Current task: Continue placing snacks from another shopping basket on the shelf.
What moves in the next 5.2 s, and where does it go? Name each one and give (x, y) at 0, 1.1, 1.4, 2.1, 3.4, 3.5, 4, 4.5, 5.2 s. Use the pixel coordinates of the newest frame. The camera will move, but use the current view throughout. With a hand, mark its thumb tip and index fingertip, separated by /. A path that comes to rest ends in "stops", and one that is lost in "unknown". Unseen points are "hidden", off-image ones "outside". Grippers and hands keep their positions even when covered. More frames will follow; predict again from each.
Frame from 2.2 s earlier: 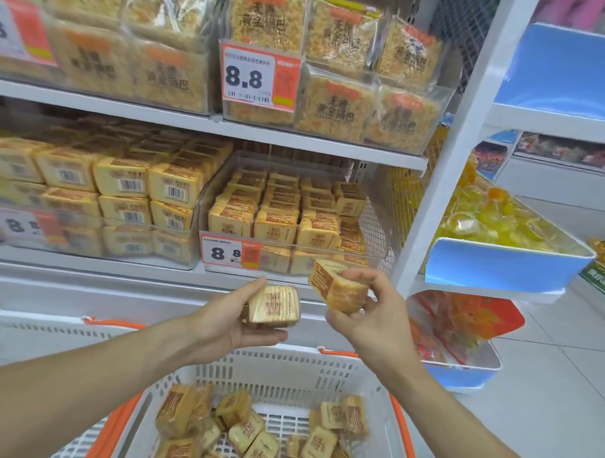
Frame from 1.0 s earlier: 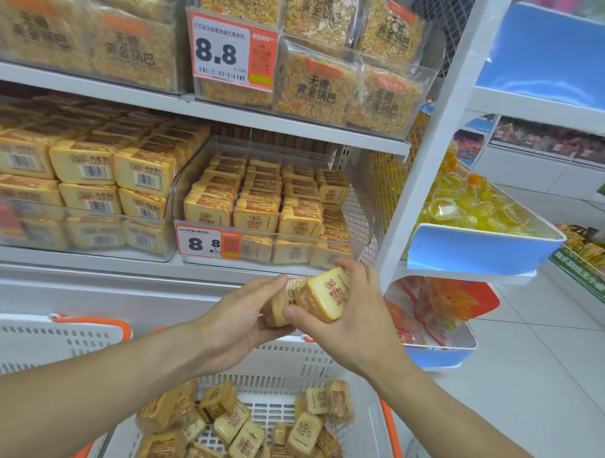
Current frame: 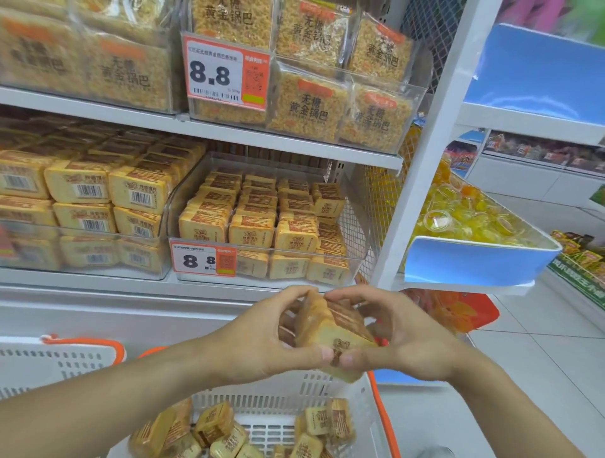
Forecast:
yellow wrapped snack pack: (317, 316) (328, 200) (331, 204) (331, 204) hidden hidden hidden hidden hidden
yellow wrapped snack pack: (340, 344) (334, 212) (333, 222) stops
yellow wrapped snack pack: hidden hidden hidden hidden hidden hidden (250, 437) (254, 335) (265, 323)
yellow wrapped snack pack: hidden hidden hidden hidden hidden hidden (305, 437) (327, 339) (317, 327)
left hand: (335, 353)/(325, 292) (284, 276)/(293, 221) (287, 277)/(293, 221) (284, 273)/(289, 241) outside outside (252, 432)/(252, 438) (261, 313)/(260, 330) (261, 300)/(277, 314)
right hand: (338, 361)/(324, 299) (338, 217)/(322, 186) (337, 221)/(328, 191) (320, 253)/(324, 249) outside/(288, 456) outside outside/(309, 416) (321, 389)/(323, 315) (318, 365)/(313, 290)

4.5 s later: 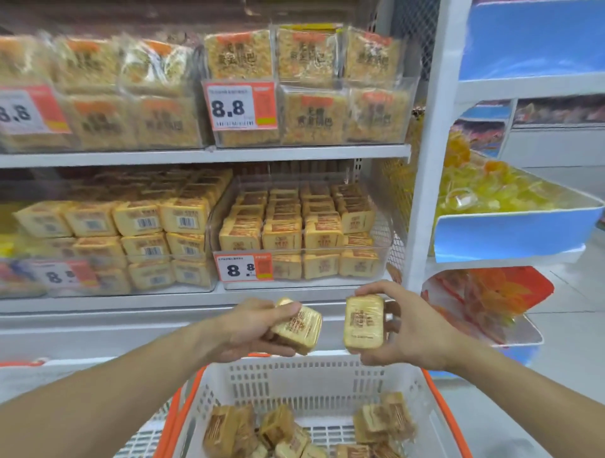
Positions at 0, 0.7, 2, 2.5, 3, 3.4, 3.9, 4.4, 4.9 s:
yellow wrapped snack pack: (297, 327) (306, 315) (317, 307) (375, 222) (352, 213) (355, 220) (355, 220) hidden hidden
yellow wrapped snack pack: (364, 322) (353, 313) (347, 320) (381, 246) (362, 229) (362, 235) stops
left hand: (300, 306)/(302, 324) (299, 294)/(315, 306) (348, 330)/(331, 306) (326, 301)/(323, 251) (300, 307)/(302, 254) (299, 309)/(301, 254) (305, 305)/(312, 281) outside outside
right hand: (365, 367)/(357, 300) (359, 345)/(343, 277) (351, 326)/(344, 287) (374, 262)/(372, 222) (361, 236)/(343, 201) (362, 241)/(348, 205) (354, 257)/(350, 260) outside outside

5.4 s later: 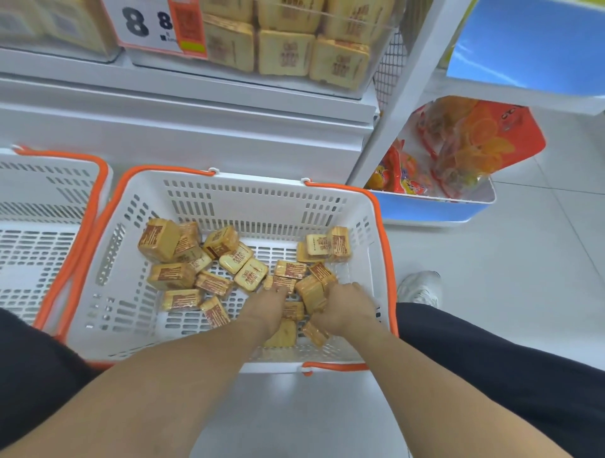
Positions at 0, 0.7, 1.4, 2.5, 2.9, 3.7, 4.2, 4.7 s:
yellow wrapped snack pack: hidden (269, 171) (254, 127) (248, 130) (233, 95) outside outside outside
yellow wrapped snack pack: hidden (369, 144) (355, 137) (293, 125) (259, 82) outside outside outside
left hand: (268, 314)/(279, 297) (283, 138)/(278, 172) (244, 112)/(267, 121) (276, 88)/(294, 146) (260, 67)/(269, 89) (172, 100)/(150, 13) (172, 109)/(160, 39) (147, 92)/(140, 60)
right hand: (313, 311)/(328, 297) (379, 102)/(354, 140) (359, 91)/(328, 131) (271, 167)/(297, 107) (265, 96)/(251, 90) outside outside outside

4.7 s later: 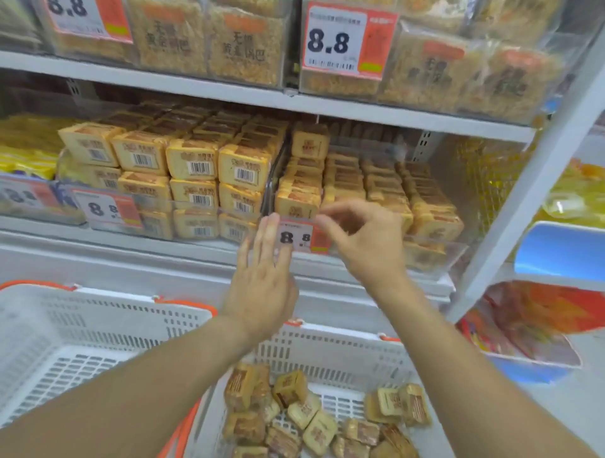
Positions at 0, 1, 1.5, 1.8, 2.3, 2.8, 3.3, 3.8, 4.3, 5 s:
yellow wrapped snack pack: hidden hidden hidden (316, 450) (306, 328) (347, 321) (353, 329) (339, 326) (331, 321) (326, 315)
yellow wrapped snack pack: hidden outside (350, 426) (357, 368) (418, 302) (418, 296) (405, 295) (401, 290) (396, 287) (350, 306)
left hand: (287, 281)/(284, 259) outside outside outside/(318, 415) (303, 301)/(324, 330) (354, 354)/(342, 283) (350, 357)/(338, 295) (338, 289)/(367, 324) (328, 296)/(341, 314) (357, 290)/(357, 303)
right hand: (318, 217)/(318, 215) outside outside (349, 361)/(344, 341) (417, 277)/(372, 286) (415, 286)/(386, 291) (405, 275)/(383, 284) (411, 282)/(388, 276) (403, 282)/(390, 281) (353, 306)/(346, 294)

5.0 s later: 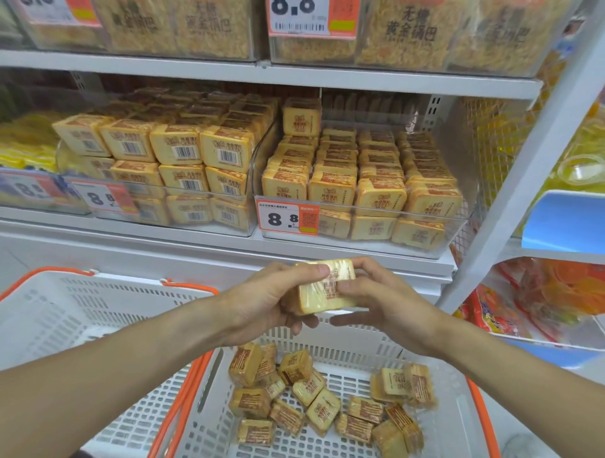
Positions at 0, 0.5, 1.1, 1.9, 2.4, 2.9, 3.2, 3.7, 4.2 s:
yellow wrapped snack pack: (301, 295) (321, 142) (298, 117) (298, 120) hidden hidden hidden hidden hidden
yellow wrapped snack pack: (324, 285) (318, 163) (297, 135) (291, 136) stops
yellow wrapped snack pack: (246, 364) (246, 364) hidden hidden (252, 354) (274, 355) (271, 314) (291, 286) (299, 308)
yellow wrapped snack pack: (323, 410) (323, 410) (323, 410) (323, 410) (318, 403) (313, 396) (310, 392) (352, 303) (385, 302)
left hand: (330, 269)/(338, 282) (287, 256)/(271, 204) (290, 269)/(285, 210) (258, 352)/(251, 360) (239, 387)/(260, 341) (280, 375)/(272, 343) (286, 299)/(280, 322) (296, 247)/(310, 309) (313, 312)/(293, 319)
right hand: (332, 286)/(330, 274) (320, 174)/(341, 141) (307, 145)/(317, 131) (333, 411)/(332, 397) (329, 436)/(311, 415) (315, 422)/(318, 401) (334, 415)/(312, 381) (359, 342)/(353, 277) (393, 331)/(379, 279)

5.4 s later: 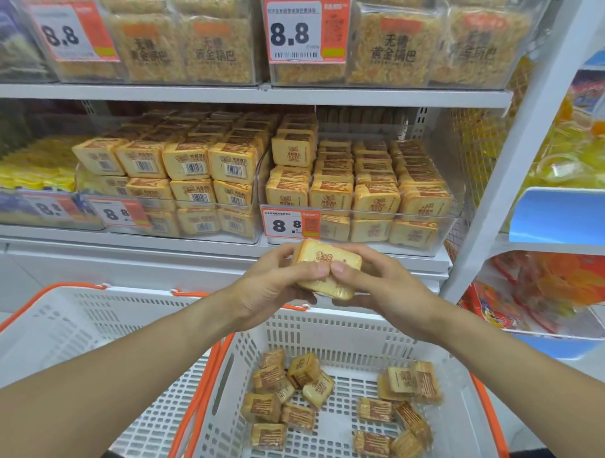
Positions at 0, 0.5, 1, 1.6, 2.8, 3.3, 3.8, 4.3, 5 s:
yellow wrapped snack pack: (310, 271) (315, 154) (295, 145) (289, 141) hidden hidden hidden hidden hidden
yellow wrapped snack pack: (330, 268) (295, 167) (284, 163) stops
yellow wrapped snack pack: (261, 407) (261, 407) (261, 407) (261, 407) (274, 408) (289, 369) (297, 301) (301, 276) (326, 265)
yellow wrapped snack pack: hidden hidden hidden outside hidden (358, 361) (387, 301) (378, 268) (355, 267)
left hand: (326, 265)/(327, 257) (288, 262)/(279, 209) (295, 259)/(287, 212) (283, 361)/(275, 358) (273, 413)/(266, 395) (306, 347)/(311, 365) (313, 290)/(314, 300) (304, 272)/(296, 260) (359, 275)/(336, 253)
right hand: (327, 268)/(322, 251) (291, 167)/(311, 139) (285, 167)/(309, 152) (364, 414)/(366, 412) outside (365, 351)/(360, 346) (405, 296)/(367, 280) (393, 310)/(370, 253) (347, 264)/(334, 252)

